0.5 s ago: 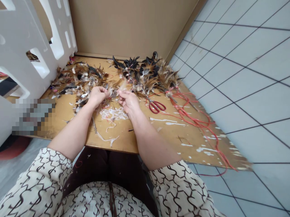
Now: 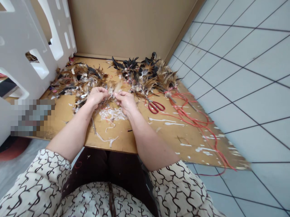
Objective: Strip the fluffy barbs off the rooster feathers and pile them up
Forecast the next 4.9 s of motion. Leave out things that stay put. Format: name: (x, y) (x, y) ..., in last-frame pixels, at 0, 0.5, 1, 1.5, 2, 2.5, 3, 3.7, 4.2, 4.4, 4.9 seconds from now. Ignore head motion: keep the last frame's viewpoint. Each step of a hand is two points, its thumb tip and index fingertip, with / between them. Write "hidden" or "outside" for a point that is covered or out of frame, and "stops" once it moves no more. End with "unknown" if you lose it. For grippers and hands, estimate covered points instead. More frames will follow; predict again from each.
left hand: (110, 95)/(108, 94) (113, 96)/(110, 95) (111, 92)/(107, 93) (112, 95)/(108, 95) (112, 92)/(110, 95) (111, 97)/(111, 95) (110, 92)/(107, 90) (107, 91)/(104, 87) (111, 96)/(109, 92) (112, 97)/(109, 93) (107, 90)/(104, 86)

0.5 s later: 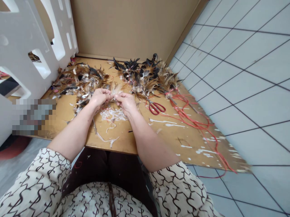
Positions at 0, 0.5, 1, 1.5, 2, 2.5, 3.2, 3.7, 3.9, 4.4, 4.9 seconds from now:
pale tan feather bunch: (117, 90) (119, 90) (120, 90) (118, 89) (118, 89) (119, 89) (119, 89) (121, 88) (117, 91) (121, 89) (125, 88)
left hand: (114, 97)/(111, 95) (112, 92)/(108, 93) (113, 95)/(109, 95) (113, 92)/(111, 95) (112, 97)/(112, 96) (111, 92)/(108, 91) (108, 92)/(106, 88) (112, 96)/(110, 93) (114, 97)/(110, 93) (108, 90)/(105, 86) (104, 85)/(98, 82)
right hand: (111, 94)/(116, 98) (113, 94)/(118, 96) (115, 94)/(119, 95) (111, 93)/(118, 97) (111, 93)/(118, 98) (112, 95)/(119, 97) (113, 94)/(121, 96) (113, 92)/(122, 96) (110, 96)/(119, 98) (114, 94)/(121, 96) (119, 92)/(124, 94)

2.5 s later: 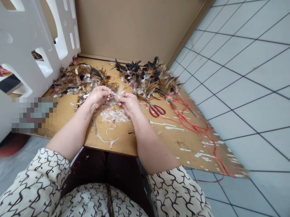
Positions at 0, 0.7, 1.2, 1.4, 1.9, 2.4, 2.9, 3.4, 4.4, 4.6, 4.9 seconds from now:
pale tan feather bunch: (120, 90) (121, 90) (123, 89) (118, 92) (123, 90) (126, 90) (129, 90) (127, 88) (125, 88) (125, 89) (119, 91)
left hand: (112, 93)/(110, 92) (109, 93)/(107, 88) (114, 97)/(112, 94) (115, 98)/(112, 94) (110, 91)/(107, 87) (105, 85)/(101, 82) (117, 107)/(117, 104) (118, 99)/(117, 99) (114, 91)/(109, 94) (111, 91)/(108, 94) (114, 95)/(111, 97)
right hand: (113, 96)/(120, 98) (114, 95)/(122, 98) (115, 93)/(123, 97) (111, 96)/(120, 99) (116, 95)/(123, 97) (120, 94)/(125, 95) (123, 91)/(126, 92) (120, 91)/(125, 94) (117, 91)/(124, 95) (117, 92)/(124, 97) (111, 95)/(119, 99)

